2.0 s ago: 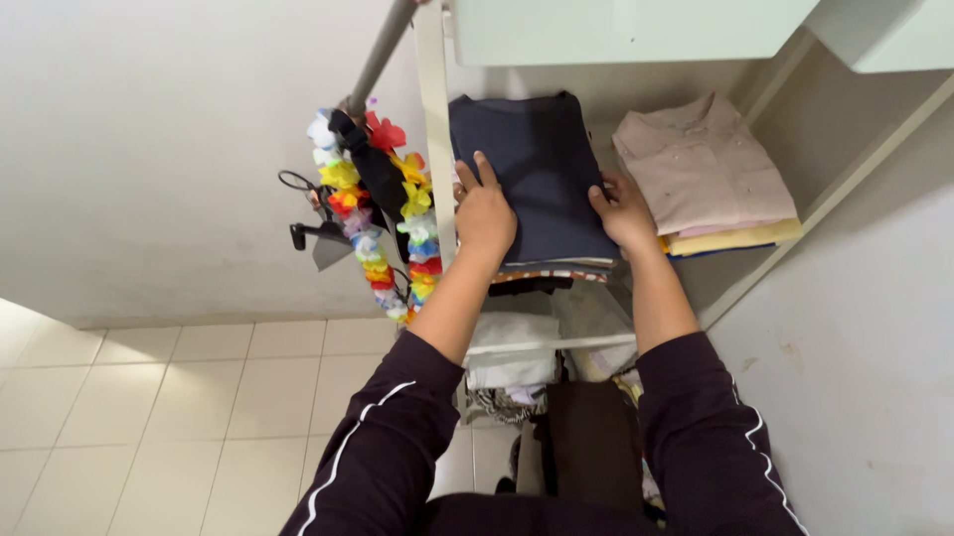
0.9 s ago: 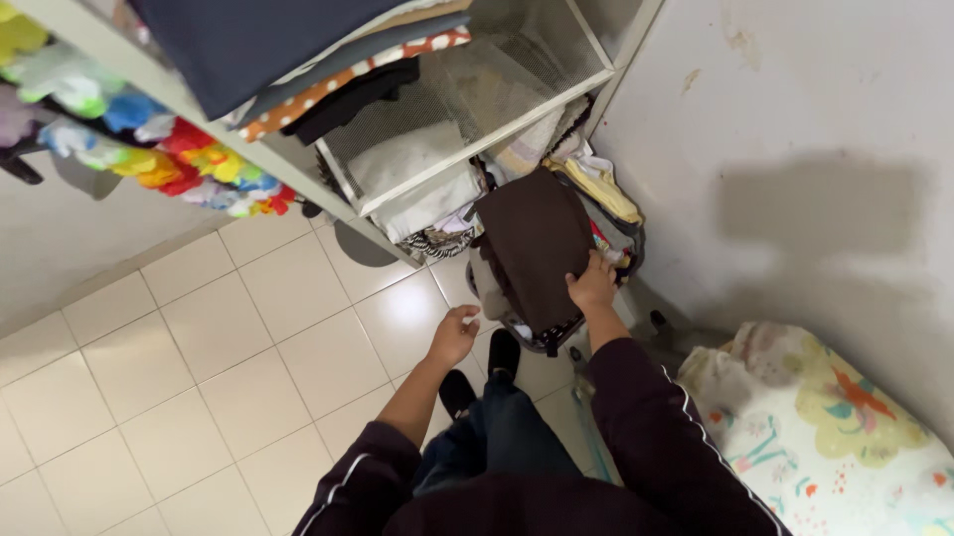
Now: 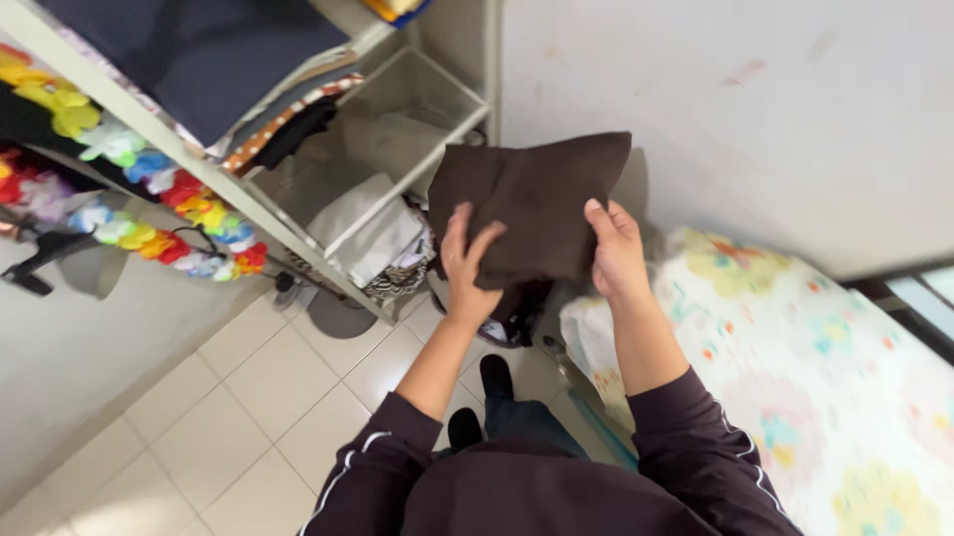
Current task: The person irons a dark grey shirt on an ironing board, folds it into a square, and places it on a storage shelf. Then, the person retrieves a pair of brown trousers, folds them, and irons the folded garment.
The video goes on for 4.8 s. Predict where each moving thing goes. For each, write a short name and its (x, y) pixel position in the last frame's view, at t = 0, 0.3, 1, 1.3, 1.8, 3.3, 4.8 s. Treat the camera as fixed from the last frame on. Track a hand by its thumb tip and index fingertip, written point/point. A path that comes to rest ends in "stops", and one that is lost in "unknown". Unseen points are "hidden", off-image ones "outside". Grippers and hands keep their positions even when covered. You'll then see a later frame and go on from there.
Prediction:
brown trousers: (534, 208) (612, 286) (746, 388) (788, 454) (821, 466) (692, 439) (718, 501)
left hand: (520, 269)/(493, 231) (573, 236)/(571, 220) (739, 382)/(723, 337) (665, 373)/(665, 337) (664, 361)/(667, 336) (673, 449)/(650, 351) (660, 446)/(679, 413)
right hand: (592, 202)/(580, 196) (643, 319)/(660, 265) (731, 423)/(756, 391) (879, 420)/(914, 396) (746, 489)/(739, 458) (694, 410)/(703, 378) (799, 491)/(798, 472)

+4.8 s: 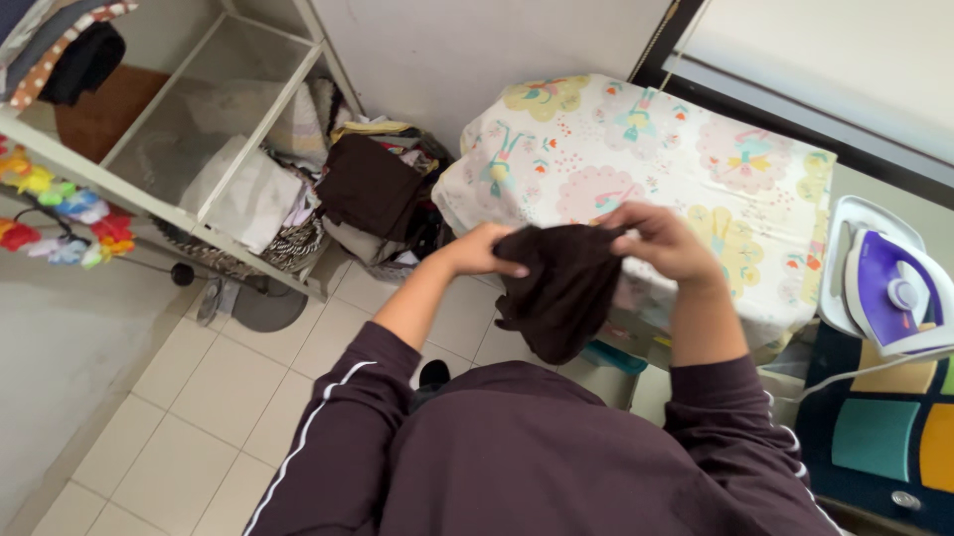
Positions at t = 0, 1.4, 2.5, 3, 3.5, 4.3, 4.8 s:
brown trousers: (560, 286) (515, 308) (480, 251) (559, 273) (613, 269) (637, 228) (639, 212)
left hand: (521, 275)/(533, 245) (509, 253)/(512, 242) (476, 209)/(488, 206) (529, 208)/(553, 181) (580, 194)/(593, 186) (628, 115)/(611, 110) (601, 157)/(578, 145)
right hand: (613, 247)/(609, 234) (516, 255)/(520, 237) (553, 271)/(567, 259) (640, 281)/(662, 251) (719, 286)/(722, 258) (730, 163)/(728, 166) (708, 174)/(715, 173)

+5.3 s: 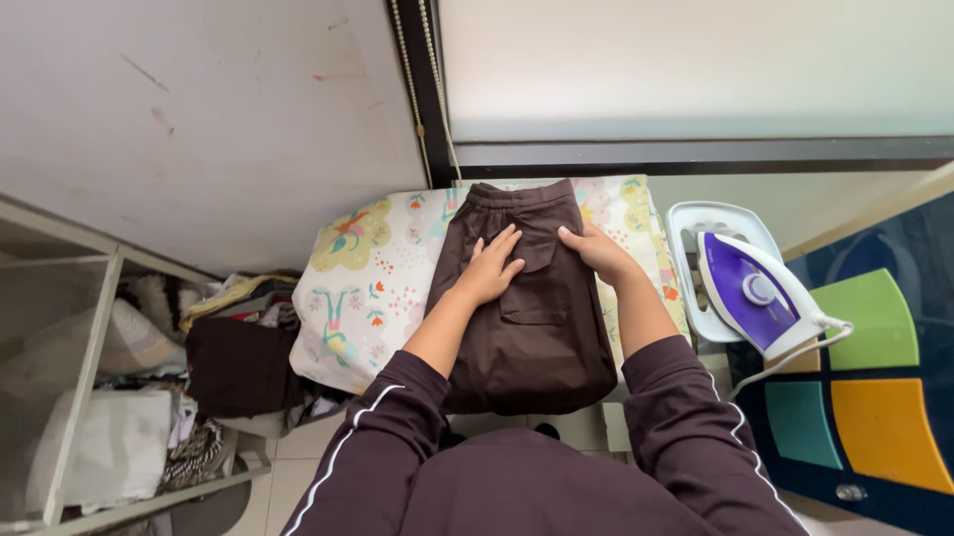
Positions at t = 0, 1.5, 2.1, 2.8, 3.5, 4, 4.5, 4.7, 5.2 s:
brown trousers: (522, 298) (502, 309) (512, 308) (504, 308) stops
purple and white iron: (756, 293) (756, 293) (756, 293) (756, 293) (740, 298) (622, 289) (526, 255) (505, 262) (555, 259)
left hand: (521, 265)/(520, 233) (436, 334)/(414, 321) (443, 347)/(416, 320) (457, 313)/(447, 275) (538, 325)/(531, 283) (488, 323)/(455, 288) (456, 326)/(429, 287) stops
right hand: (560, 230)/(555, 220) (587, 349)/(603, 354) (607, 356)/(617, 355) (537, 314)/(533, 280) (697, 272)/(724, 242) (597, 268)/(625, 249) (493, 253)/(519, 232) (482, 272)/(500, 243) (529, 259)/(554, 237)

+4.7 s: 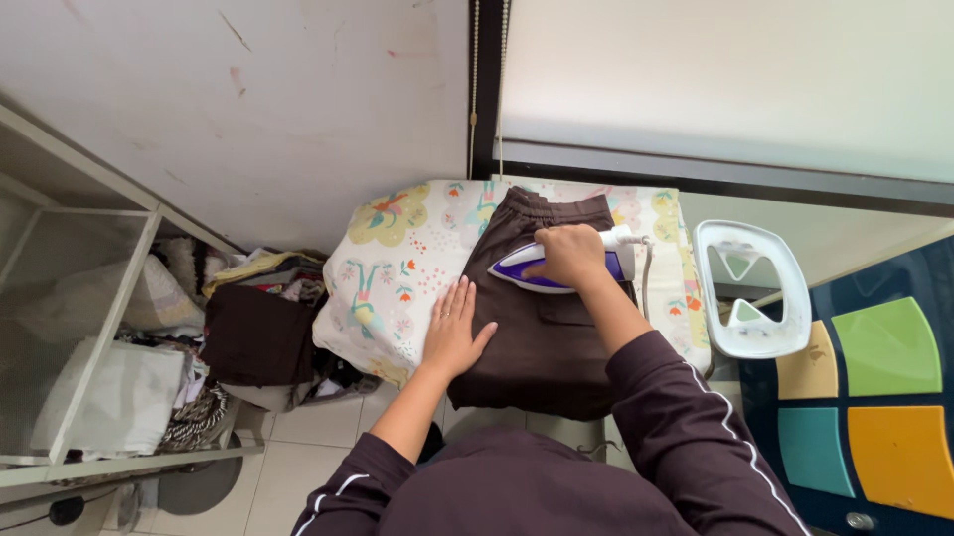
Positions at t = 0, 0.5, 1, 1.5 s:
purple and white iron: (559, 264) (604, 267) (593, 337) (566, 349)
left hand: (493, 324)/(468, 281) (490, 323)/(468, 284) (482, 316)/(468, 282) (475, 356)/(459, 329)
right hand: (525, 272)/(547, 245) (572, 265)/(599, 245) (572, 342)/(583, 315) (540, 347)/(554, 328)

